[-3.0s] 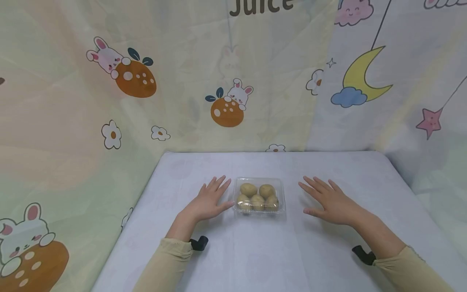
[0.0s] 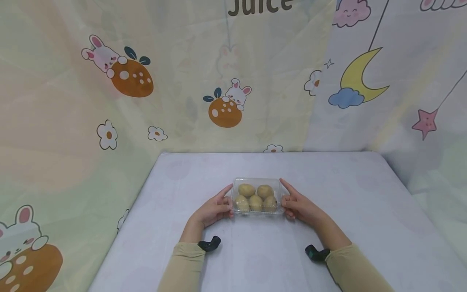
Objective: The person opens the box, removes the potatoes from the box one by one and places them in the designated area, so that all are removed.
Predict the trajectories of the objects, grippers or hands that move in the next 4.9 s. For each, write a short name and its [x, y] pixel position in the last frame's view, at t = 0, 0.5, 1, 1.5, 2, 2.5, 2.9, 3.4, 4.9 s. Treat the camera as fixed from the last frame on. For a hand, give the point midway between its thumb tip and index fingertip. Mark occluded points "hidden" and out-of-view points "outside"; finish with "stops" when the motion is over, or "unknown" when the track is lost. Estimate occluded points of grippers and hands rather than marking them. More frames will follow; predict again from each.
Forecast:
right hand: [283, 192] [283, 191] [285, 197] [284, 197] [284, 197] [285, 193] [283, 197] [281, 198] [283, 168]

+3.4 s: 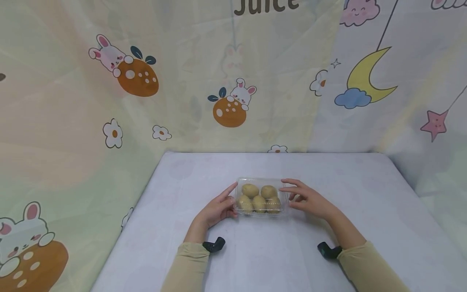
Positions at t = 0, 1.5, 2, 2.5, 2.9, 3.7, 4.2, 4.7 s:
right hand: [286, 199] [287, 169] [289, 162] [286, 163] [286, 163] [283, 169] [283, 171] [286, 168]

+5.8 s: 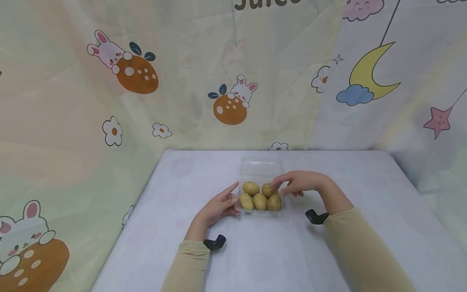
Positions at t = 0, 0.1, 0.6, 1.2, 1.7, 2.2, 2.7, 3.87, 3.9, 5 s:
small potato: [274, 203] [274, 203] [274, 203] [274, 203] [274, 203] [274, 203] [272, 195] [297, 182] stops
right hand: [278, 193] [278, 194] [277, 199] [277, 204] [276, 205] [277, 204] [276, 195] [302, 180] stops

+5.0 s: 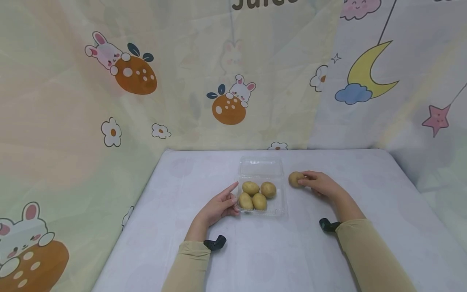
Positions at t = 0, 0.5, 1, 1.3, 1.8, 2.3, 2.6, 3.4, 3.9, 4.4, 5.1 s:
right hand: [301, 179] [301, 178] [301, 179] [301, 178] [302, 176] [303, 176] [299, 173] [277, 184] [275, 186] [273, 188] [271, 192]

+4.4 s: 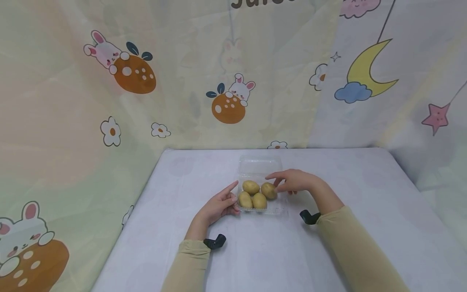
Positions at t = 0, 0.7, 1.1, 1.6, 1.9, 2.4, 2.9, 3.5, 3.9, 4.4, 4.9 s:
small potato: [269, 191] [268, 191] [267, 189] [267, 190] [267, 190] [270, 185] [278, 179] [297, 176] [310, 174] [316, 177] [315, 178]
right hand: [273, 187] [271, 191] [269, 190] [269, 191] [270, 191] [273, 187] [280, 181] [299, 177] [313, 176] [317, 177] [317, 178]

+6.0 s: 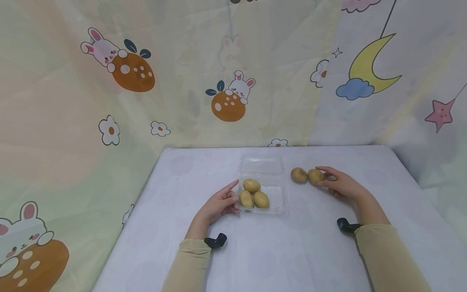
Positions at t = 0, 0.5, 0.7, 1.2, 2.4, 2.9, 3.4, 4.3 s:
right hand: [320, 176] [323, 173] [325, 168] [296, 172] [266, 194] [263, 196] [262, 198] [261, 204]

